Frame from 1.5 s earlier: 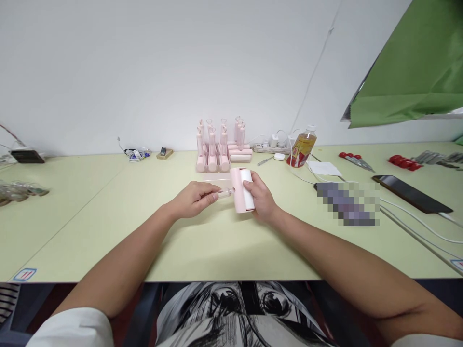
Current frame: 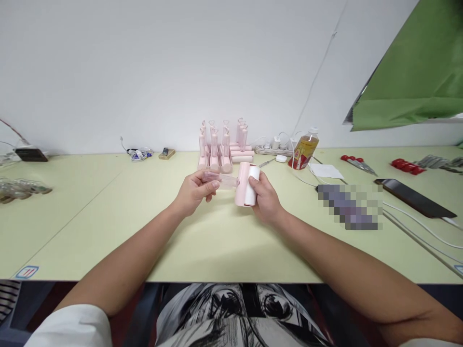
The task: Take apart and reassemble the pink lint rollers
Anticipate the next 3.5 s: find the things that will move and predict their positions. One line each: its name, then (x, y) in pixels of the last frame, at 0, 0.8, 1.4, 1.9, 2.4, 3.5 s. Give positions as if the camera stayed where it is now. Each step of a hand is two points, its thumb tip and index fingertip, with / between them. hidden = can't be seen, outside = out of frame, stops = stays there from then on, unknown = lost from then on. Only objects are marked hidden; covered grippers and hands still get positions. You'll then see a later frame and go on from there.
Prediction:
pink lint roller: (243, 184) (212, 198) (205, 212) (196, 216) (198, 189) (189, 191)
pink heart-shaped handle cap: hidden (245, 188) (241, 184) (235, 195) (196, 253) (226, 203)
left hand: (222, 184)/(220, 176) (218, 184)/(215, 183) (221, 195)/(218, 190) (222, 205)/(223, 200) (212, 202)/(217, 201) (215, 202)/(216, 204)
right hand: (248, 177)/(248, 172) (245, 191)/(243, 184) (242, 180)/(246, 185) (233, 194)/(238, 195) (219, 223)/(217, 217) (229, 203)/(230, 205)

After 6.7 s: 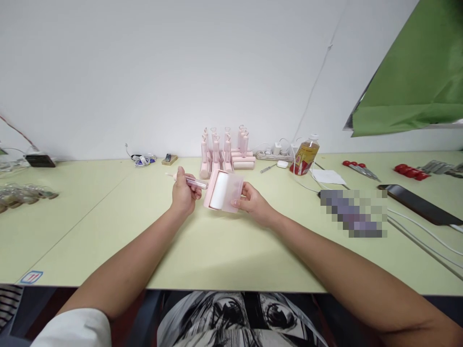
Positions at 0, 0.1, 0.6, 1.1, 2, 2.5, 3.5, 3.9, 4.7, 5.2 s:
pink lint roller: (214, 189) (214, 189) (217, 191) (224, 189) (199, 183) (183, 157) (191, 149) stops
pink heart-shaped handle cap: (173, 175) (173, 175) (175, 178) (182, 179) (192, 149) (177, 132) (189, 130) hidden hidden (190, 129)
translucent roller cover: (232, 193) (232, 193) (230, 194) (232, 191) (200, 193) (185, 167) hidden hidden hidden hidden
pink lint roller head frame: hidden hidden hidden hidden hidden hidden hidden hidden (205, 140) (232, 116)
clear pink roller handle: hidden hidden hidden hidden hidden hidden hidden hidden (201, 124) (210, 103)
left hand: (180, 164)/(193, 180) (180, 165)/(193, 181) (184, 166)/(195, 182) (202, 170)/(206, 180) (199, 175)/(196, 166) (181, 152)/(178, 144) (193, 145)/(187, 140) (197, 127)/(192, 127) (202, 112)/(198, 114) (189, 78)/(184, 96)
right hand: (231, 202)/(233, 187) (230, 203)/(232, 188) (229, 204)/(230, 189) (233, 197)/(230, 190) (226, 209)/(226, 191) (226, 208)/(226, 196) (228, 213)/(226, 205) (227, 212)/(225, 204) (225, 212)/(223, 205) (247, 178)/(239, 175)

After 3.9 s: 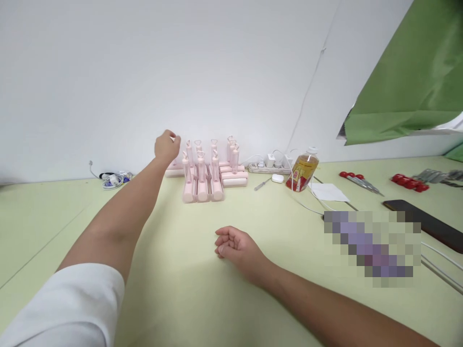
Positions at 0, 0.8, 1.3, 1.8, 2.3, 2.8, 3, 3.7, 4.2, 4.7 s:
pink lint roller head frame: hidden (191, 154) (220, 133) (222, 213) (217, 217) (214, 214) (213, 214) (205, 204) stops
translucent roller cover: hidden hidden (242, 139) (240, 230) (230, 232) (230, 226) (231, 226) (239, 223) (238, 223) (239, 218)
white adhesive roll: hidden hidden (230, 136) (231, 212) (227, 216) (225, 212) (224, 212) (217, 202) stops
clear pink roller handle: hidden (185, 136) (189, 117) (204, 216) (202, 220) (198, 216) (197, 216) (190, 209) stops
left hand: (180, 140)/(174, 139) (184, 122)/(181, 124) (152, 83)/(149, 109) (195, 221)/(193, 210) (199, 224)/(201, 216) (196, 220)/(194, 214) (194, 220)/(193, 213) (188, 214)/(185, 208) stops
right hand: (219, 250)/(216, 237) (217, 249)/(214, 237) (242, 209)/(232, 201) (232, 212)/(233, 207) (230, 215)/(236, 203) (233, 213)/(240, 201) (235, 210)/(241, 200) (243, 217)/(238, 203) (244, 216)/(236, 204) (250, 217)/(234, 202)

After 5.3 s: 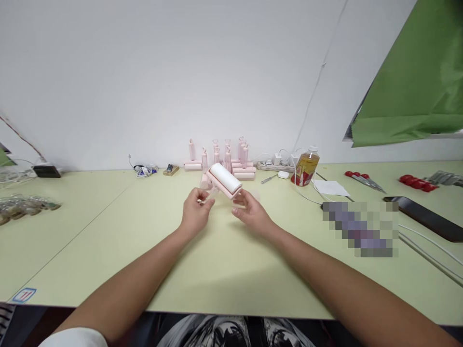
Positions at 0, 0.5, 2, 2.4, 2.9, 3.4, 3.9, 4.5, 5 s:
pink lint roller head frame: (221, 186) (236, 206) (223, 221) stops
white adhesive roll: (225, 177) (229, 199) (223, 210) (223, 207) (222, 205) (221, 199) stops
clear pink roller handle: (211, 197) (247, 231) (222, 245) (221, 244) stops
pink heart-shaped handle cap: hidden (257, 252) (223, 277) (219, 275) (216, 271) stops
left hand: (213, 199)/(207, 199) (222, 205)/(214, 203) (226, 213)/(225, 209) (225, 208)/(224, 206) (225, 208)/(222, 202) (218, 203)/(206, 195) (214, 197)/(205, 195) stops
right hand: (234, 206)/(234, 189) (233, 205)/(233, 212) (230, 214)/(240, 210) (229, 209)/(241, 209) (231, 212)/(238, 211) (236, 210)/(237, 192) (235, 208)/(232, 204) (234, 209)/(231, 201) (238, 205)/(236, 198)

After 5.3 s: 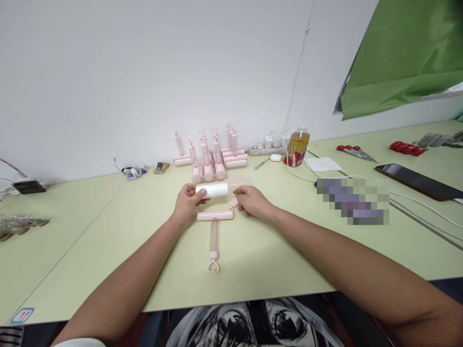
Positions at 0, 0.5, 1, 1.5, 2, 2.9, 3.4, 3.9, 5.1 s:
pink lint roller head frame: (216, 216) (216, 216) (216, 216) (216, 216) (229, 215) (217, 208) (215, 209) (208, 202) (246, 196)
white adhesive roll: (212, 191) (226, 186) (263, 174) (260, 174) stops
clear pink roller handle: (214, 236) (214, 236) (214, 236) (214, 236) (217, 237) (230, 202) (228, 204) (225, 200) (228, 227)
round pink roll end cap: hidden (208, 194) (211, 192) (254, 188) (245, 200) stops
left hand: (208, 189)/(196, 189) (217, 196)/(204, 194) (215, 192)/(212, 187) (246, 200)/(255, 199) (218, 212)/(220, 212) (220, 201)/(221, 200) (223, 207)/(223, 207) (216, 199)/(215, 199) (235, 195)/(232, 197)
right hand: (236, 201)/(233, 194) (235, 182)/(237, 186) (261, 166)/(264, 162) (257, 172)/(257, 165) (255, 172)/(260, 160) (231, 210)/(220, 204) (231, 213)/(220, 207) (231, 202)/(226, 196) (234, 233)/(227, 217)

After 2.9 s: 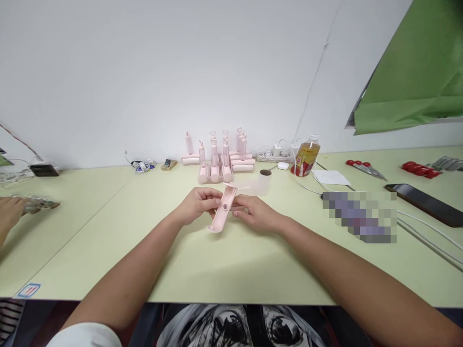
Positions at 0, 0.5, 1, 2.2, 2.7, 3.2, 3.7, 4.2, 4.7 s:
pink lint roller head frame: (224, 208) (222, 209) (216, 201) (250, 201) (249, 199) (246, 198) stops
clear pink roller handle: (235, 204) (233, 206) (231, 201) (230, 229) (230, 222) (222, 198) (227, 214) (212, 191) (225, 185)
left hand: (225, 202)/(226, 202) (228, 209)/(227, 209) (222, 200)/(220, 200) (239, 199)/(236, 200) (239, 195)/(232, 200) (214, 198)/(214, 196) (230, 219)/(225, 217) (216, 198)/(217, 192) (220, 194)/(211, 192)
right hand: (234, 212)/(224, 206) (234, 215)/(224, 208) (235, 205)/(231, 198) (235, 236)/(229, 219) (233, 228)/(228, 212) (230, 206)/(233, 205) (224, 209)/(233, 221) (260, 190)/(264, 187) (258, 192)/(258, 182)

